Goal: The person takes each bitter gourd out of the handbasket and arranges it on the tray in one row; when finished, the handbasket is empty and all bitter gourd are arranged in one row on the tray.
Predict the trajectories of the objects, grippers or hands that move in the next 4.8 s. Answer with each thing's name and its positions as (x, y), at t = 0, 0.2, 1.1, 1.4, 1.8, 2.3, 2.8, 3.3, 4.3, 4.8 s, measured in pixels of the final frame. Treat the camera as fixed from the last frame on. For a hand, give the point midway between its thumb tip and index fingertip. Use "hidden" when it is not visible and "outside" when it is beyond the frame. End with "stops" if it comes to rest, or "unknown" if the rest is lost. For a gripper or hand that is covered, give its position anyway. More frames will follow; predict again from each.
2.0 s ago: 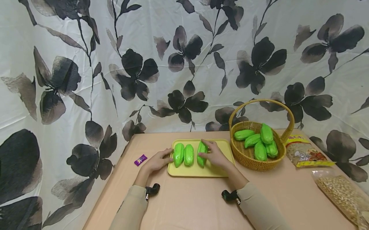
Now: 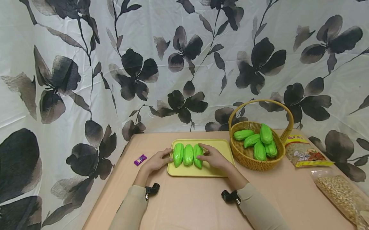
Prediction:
right hand: (197, 151) (199, 147) (210, 132) (217, 128) (231, 123) (247, 121) (262, 126) (261, 132) (263, 134) (259, 135)

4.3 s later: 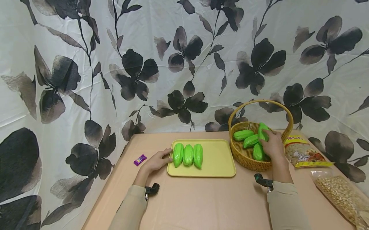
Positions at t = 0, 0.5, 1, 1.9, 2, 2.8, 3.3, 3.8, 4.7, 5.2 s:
green bitter gourd: (264, 133) (263, 134) (262, 133) (262, 130) (261, 128) (251, 123) (250, 121) (242, 121) (224, 130) (217, 137)
right hand: (263, 134) (259, 135) (258, 134) (259, 124) (258, 124) (251, 120) (251, 118) (244, 120) (223, 129) (215, 134)

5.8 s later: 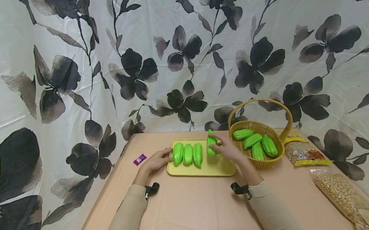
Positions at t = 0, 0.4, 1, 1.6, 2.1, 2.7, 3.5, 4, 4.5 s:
green bitter gourd: (212, 143) (210, 148) (209, 153) stops
right hand: (208, 141) (206, 146) stops

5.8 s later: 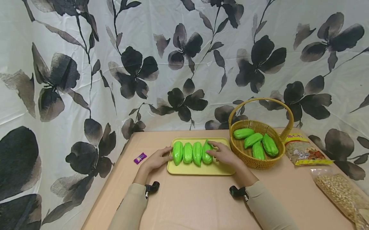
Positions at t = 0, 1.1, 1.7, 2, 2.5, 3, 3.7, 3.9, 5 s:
green bitter gourd: (258, 150) (258, 150) (258, 150) (258, 150) (259, 151) (258, 150) (258, 147) (257, 143) (238, 130)
right hand: (206, 147) (234, 129) (247, 137) (249, 144) (251, 149) (251, 146) (252, 138) (251, 134) (237, 125)

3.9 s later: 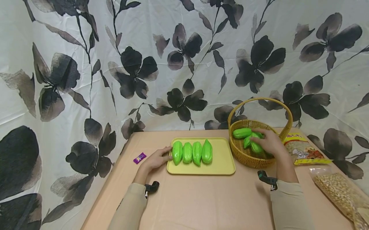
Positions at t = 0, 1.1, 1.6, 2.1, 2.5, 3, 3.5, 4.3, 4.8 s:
green bitter gourd: (256, 142) (238, 130) (230, 132) (223, 137) (220, 142) (218, 146) (217, 148) (217, 150) (217, 151)
right hand: (251, 134) (237, 124) (227, 127) (219, 134) (215, 138) (214, 141) (213, 143) stops

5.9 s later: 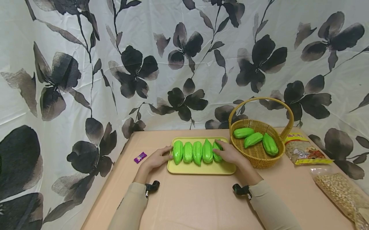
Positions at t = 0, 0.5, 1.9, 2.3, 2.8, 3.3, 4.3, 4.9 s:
green bitter gourd: (270, 144) (270, 144) hidden hidden hidden (260, 145) (261, 142) (263, 134)
right hand: (214, 145) (214, 142) (251, 129) (254, 133) (258, 136) (260, 138) (258, 138) (257, 133)

